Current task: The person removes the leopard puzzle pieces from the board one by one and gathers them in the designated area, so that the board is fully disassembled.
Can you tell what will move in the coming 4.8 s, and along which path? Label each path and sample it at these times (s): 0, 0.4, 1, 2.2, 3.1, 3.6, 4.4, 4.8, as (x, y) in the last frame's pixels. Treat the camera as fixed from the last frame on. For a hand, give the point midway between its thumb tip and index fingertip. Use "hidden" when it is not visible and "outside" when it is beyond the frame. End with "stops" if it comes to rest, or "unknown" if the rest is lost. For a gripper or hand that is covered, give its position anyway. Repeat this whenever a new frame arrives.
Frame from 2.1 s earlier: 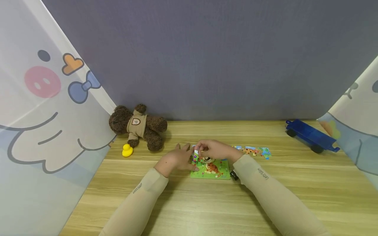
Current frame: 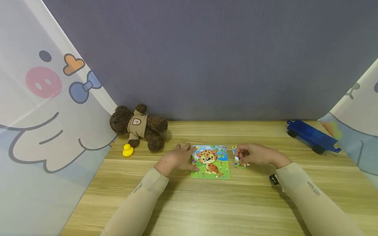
right hand: (240, 163) (240, 163) (238, 154) (210, 154) (207, 161) stops

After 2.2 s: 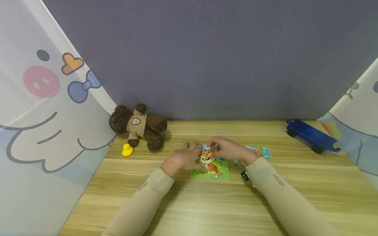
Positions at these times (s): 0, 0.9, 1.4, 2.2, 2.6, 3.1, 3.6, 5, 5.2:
puzzle piece with leopard face: (209, 161) (208, 159) (209, 159) (209, 158) (209, 157) (209, 158) (208, 158) (254, 162) (255, 164)
right hand: (209, 154) (206, 161) (206, 162) (207, 160) (206, 160) (207, 160) (207, 158) (255, 160) (255, 162)

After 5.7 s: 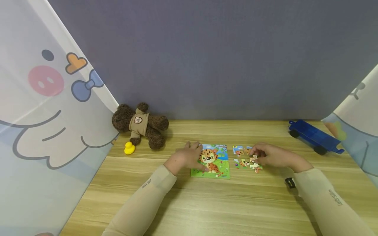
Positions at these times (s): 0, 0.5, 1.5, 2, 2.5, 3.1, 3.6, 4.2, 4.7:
right hand: (255, 161) (253, 155) (220, 150) (216, 159) (215, 162) (216, 162) (216, 162) (217, 160) (217, 158)

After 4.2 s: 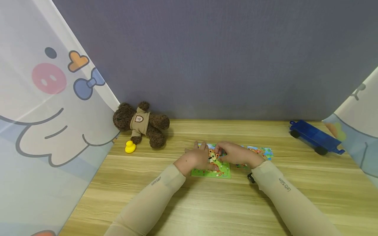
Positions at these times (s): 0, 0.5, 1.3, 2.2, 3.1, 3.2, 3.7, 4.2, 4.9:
blue and green puzzle piece: (221, 159) (220, 160) (220, 160) (245, 155) (272, 166) stops
right hand: (217, 160) (218, 157) (218, 156) (244, 149) (270, 162) (270, 162) (269, 161) (269, 162) (266, 156)

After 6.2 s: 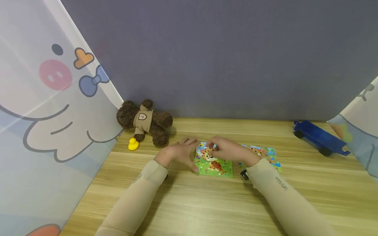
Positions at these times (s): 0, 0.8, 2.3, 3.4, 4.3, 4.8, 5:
green grass corner puzzle piece: (202, 169) (201, 168) (202, 167) (201, 167) (202, 164) (222, 153) (231, 154)
right hand: (207, 153) (200, 167) (200, 170) (200, 167) (201, 163) (222, 152) (231, 152)

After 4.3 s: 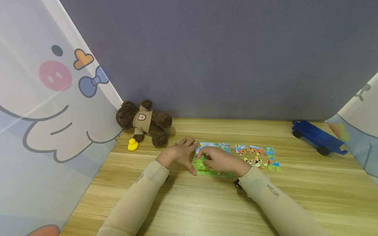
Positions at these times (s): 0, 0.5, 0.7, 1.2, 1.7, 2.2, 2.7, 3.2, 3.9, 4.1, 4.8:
green grass corner puzzle piece: (201, 164) (221, 153) (230, 154) (243, 168) (244, 174) (244, 175) stops
right hand: (200, 163) (221, 152) (230, 152) (244, 167) (245, 173) (245, 174) (243, 172) (236, 161) (220, 156) (216, 158) (209, 167)

